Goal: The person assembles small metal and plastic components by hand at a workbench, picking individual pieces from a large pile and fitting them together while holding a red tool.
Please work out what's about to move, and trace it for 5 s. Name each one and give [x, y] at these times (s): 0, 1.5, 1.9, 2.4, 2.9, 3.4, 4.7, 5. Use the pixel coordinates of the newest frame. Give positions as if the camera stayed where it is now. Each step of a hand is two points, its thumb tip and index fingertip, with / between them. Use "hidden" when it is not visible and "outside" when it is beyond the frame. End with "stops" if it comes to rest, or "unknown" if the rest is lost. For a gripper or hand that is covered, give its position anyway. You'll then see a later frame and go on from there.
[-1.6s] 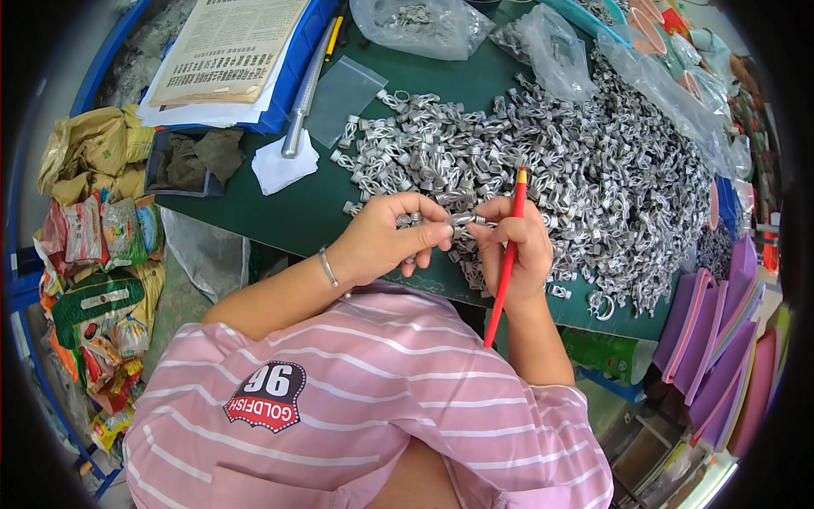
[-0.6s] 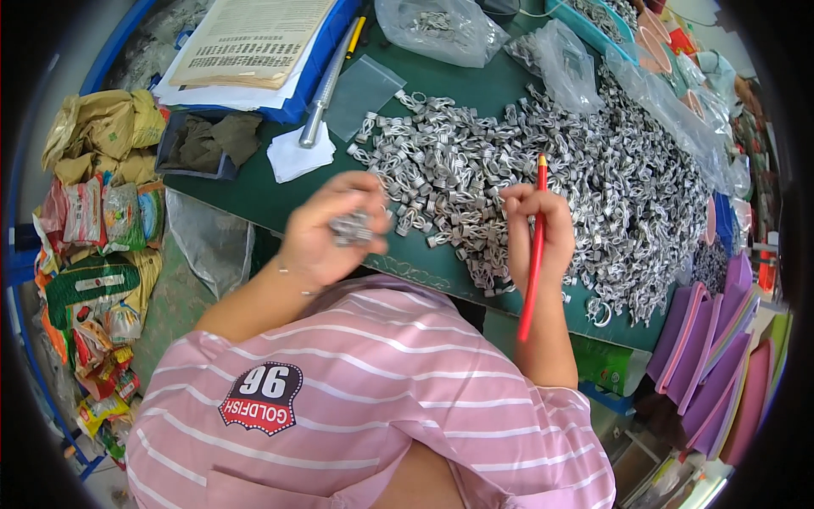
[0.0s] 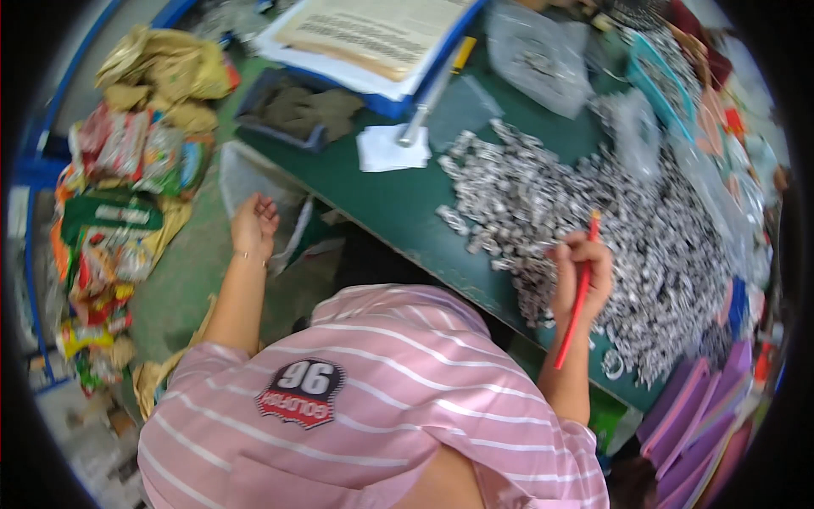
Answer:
red pencil: [581, 291] [545, 261] [587, 285] [579, 305] [532, 279] [539, 274] [557, 281] [537, 271]
handful of metal clasps: hidden [485, 226] [498, 236] [498, 239] [476, 244] [474, 246] hidden [468, 222]
small metal clasp: hidden hidden [535, 250] [539, 256] [510, 230] [509, 228] hidden hidden
left hand: [261, 195]/[267, 198] [507, 238]/[509, 234] [519, 258]/[522, 245] [520, 254]/[528, 240] [498, 221]/[510, 216] [499, 221]/[510, 218] [484, 207]/[490, 207] [494, 231]/[497, 225]
right hand: [557, 248]/[571, 256] [537, 236]/[552, 232] [555, 247]/[573, 250] [536, 277]/[577, 282] [533, 258]/[539, 256] [535, 253]/[545, 249] [540, 256]/[555, 249] [535, 252]/[545, 247]

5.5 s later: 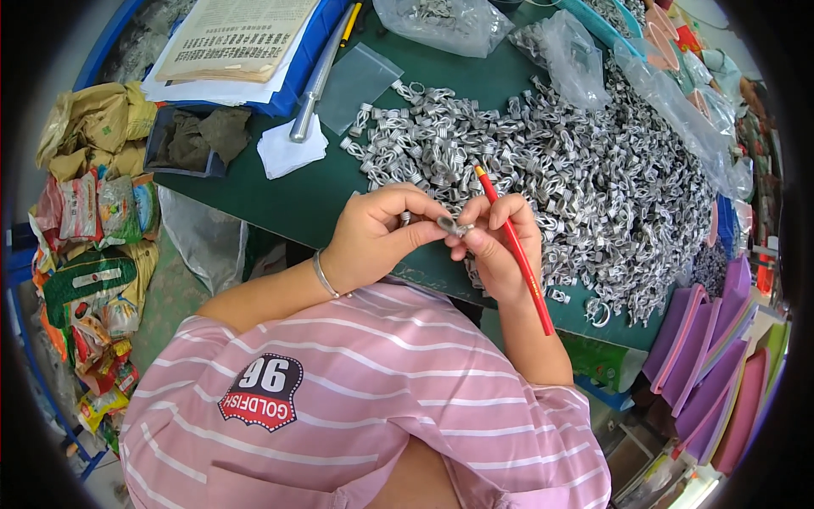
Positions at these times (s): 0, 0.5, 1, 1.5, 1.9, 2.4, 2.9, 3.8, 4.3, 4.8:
red pencil: [516, 248] [509, 252] [524, 257] [506, 260] [682, 218] [723, 223] [739, 170] [719, 146] [709, 136] [760, 173]
handful of metal clasps: [407, 218] [410, 236] [409, 226] [408, 236] [400, 222] [392, 218] hidden hidden hidden hidden
left hand: [441, 230]/[442, 214] [440, 247]/[448, 226] [439, 242]/[448, 217] [442, 245]/[451, 222] [426, 233]/[431, 219] [419, 226]/[423, 218] [419, 220]/[422, 217] [391, 234]/[394, 229] [400, 231]/[404, 226] [405, 210]/[413, 205]
right hand: [472, 227]/[494, 218] [466, 237]/[488, 226] [470, 241]/[510, 225] [459, 238]/[488, 231] [682, 159]/[686, 173] [725, 198]/[724, 200] [731, 176]/[726, 172] [679, 146]/[672, 141] [707, 152]/[708, 156] [759, 150]/[744, 153]

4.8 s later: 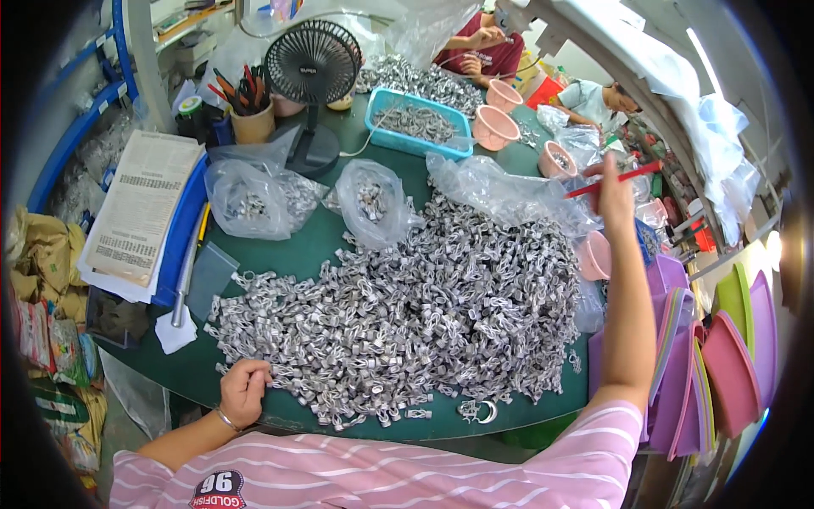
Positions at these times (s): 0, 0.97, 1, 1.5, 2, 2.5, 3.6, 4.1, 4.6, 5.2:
red pencil: [610, 181] [313, 378] [317, 377] [325, 372] [332, 391] [295, 341] [282, 375] [317, 375] [321, 377] [336, 387]
small metal clasp: hidden [275, 362] [276, 365] [286, 361] [296, 369] hidden hidden hidden hidden hidden
small metal clasp: hidden hidden hidden hidden hidden hidden [255, 364] [276, 355] [280, 368] [252, 361]
left hand: [258, 373]/[264, 368] [267, 361]/[269, 350] [269, 363]/[270, 351] [273, 368]/[272, 349] [281, 370]/[290, 357] [252, 357]/[251, 356] [246, 346]/[265, 345] [267, 365]/[269, 345] [270, 376]/[270, 355] [241, 355]/[252, 340]
right hand: [597, 161]/[586, 176] [286, 372]/[287, 363] [288, 370]/[290, 361] [294, 375]/[311, 361] [301, 383]/[316, 384] [284, 351]/[289, 345] [259, 378]/[269, 375] [292, 364]/[305, 361] [299, 368]/[315, 365] [306, 374]/[321, 379]

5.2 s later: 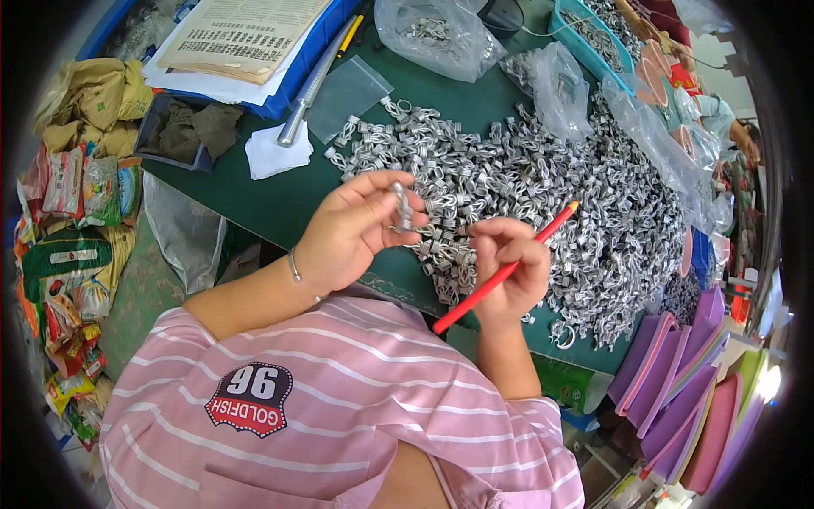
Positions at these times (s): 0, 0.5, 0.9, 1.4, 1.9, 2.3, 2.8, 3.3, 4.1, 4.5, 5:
red pencil: [507, 268] [464, 217] [462, 242] [479, 239] [672, 107] [666, 96] [670, 99] [663, 83] [669, 155] [635, 190] [598, 221]
small metal clasp: hidden hidden [425, 225] [421, 224] hidden hidden hidden hidden [647, 105] [609, 143] [570, 183]
left hand: [391, 196]/[409, 181] [401, 224]/[402, 208] [411, 234]/[415, 222] [408, 228]/[411, 213] [392, 217]/[389, 194] [386, 219]/[383, 204] [388, 220]/[387, 205] [384, 221]/[383, 206] [389, 220]/[390, 203] [391, 219]/[391, 202] unknown
right hand: [472, 242]/[493, 254] [456, 227]/[455, 218] [442, 238]/[450, 236] [462, 223]/[467, 219] [665, 86]/[662, 91] [660, 87]/[661, 89] [662, 91]/[666, 96] [655, 67]/[668, 79] [655, 125]/[674, 136] [617, 162]/[639, 167] [579, 197]/[602, 199]

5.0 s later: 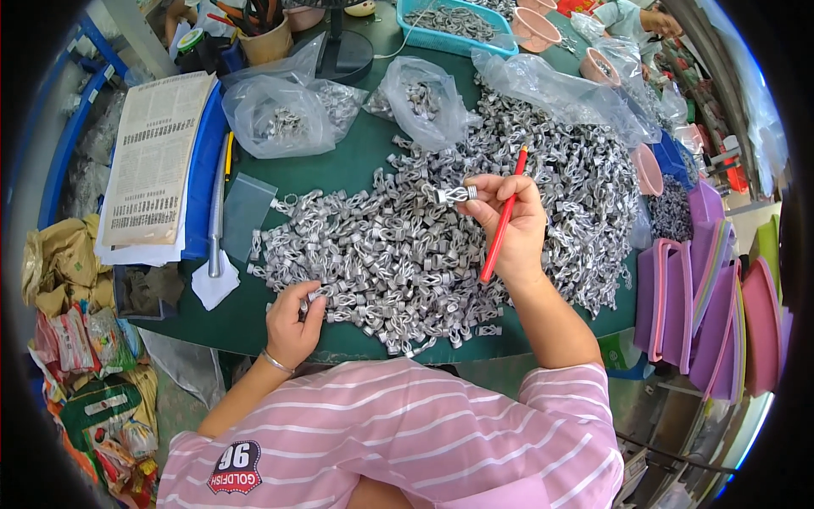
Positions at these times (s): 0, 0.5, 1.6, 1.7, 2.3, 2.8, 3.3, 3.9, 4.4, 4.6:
red pencil: [505, 215] [494, 219] [495, 199] [513, 146] [552, 202] [403, 267] [343, 257] [382, 296] [377, 316] [383, 318]
handful of metal clasps: [310, 300] [310, 300] hidden hidden hidden hidden [269, 308] [297, 314] [291, 322] [294, 321]
right hand: [473, 203]/[498, 191] [462, 211]/[486, 199] [462, 195]/[485, 181] [488, 127]/[509, 124] [521, 182]/[532, 181] [393, 263]/[395, 258] [346, 271]/[339, 264] [350, 283]/[364, 276] [346, 323]/[365, 314] [347, 324]/[374, 311]

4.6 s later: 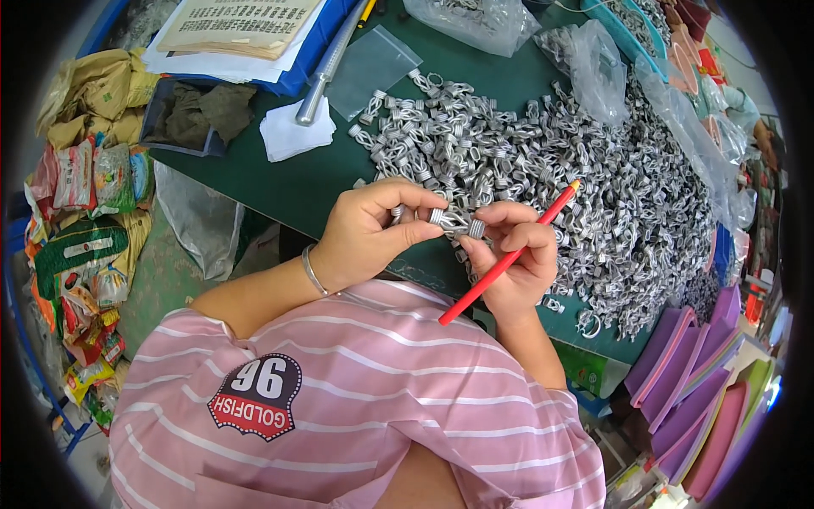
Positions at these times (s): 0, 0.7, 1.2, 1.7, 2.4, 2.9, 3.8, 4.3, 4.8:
red pencil: [511, 253] [512, 257] [490, 261] [477, 236] [499, 246] [477, 167] [511, 234] [554, 246] [742, 251]
handful of metal clasps: [397, 214] [395, 218] hidden hidden [392, 218] [387, 195] [405, 213] hidden hidden
small metal clasp: [457, 223] [460, 223] [428, 221] hidden hidden hidden hidden hidden hidden
small metal clasp: hidden hidden hidden [428, 220] [447, 217] [368, 203] hidden hidden hidden
left hand: [432, 234]/[440, 206] [435, 237]/[440, 209] [426, 207]/[441, 203] [427, 210]/[426, 205] [434, 233]/[440, 205] [375, 155]/[393, 156] [450, 232]/[454, 200] [442, 220]/[444, 222] [434, 211]/[436, 212]
right hand: [464, 242]/[504, 242] [472, 238]/[509, 240] [449, 241]/[473, 253] [435, 232]/[465, 235] [461, 228]/[489, 237] [459, 173]/[475, 163] [471, 223]/[506, 219] [526, 223]/[553, 233] [740, 235]/[736, 232]

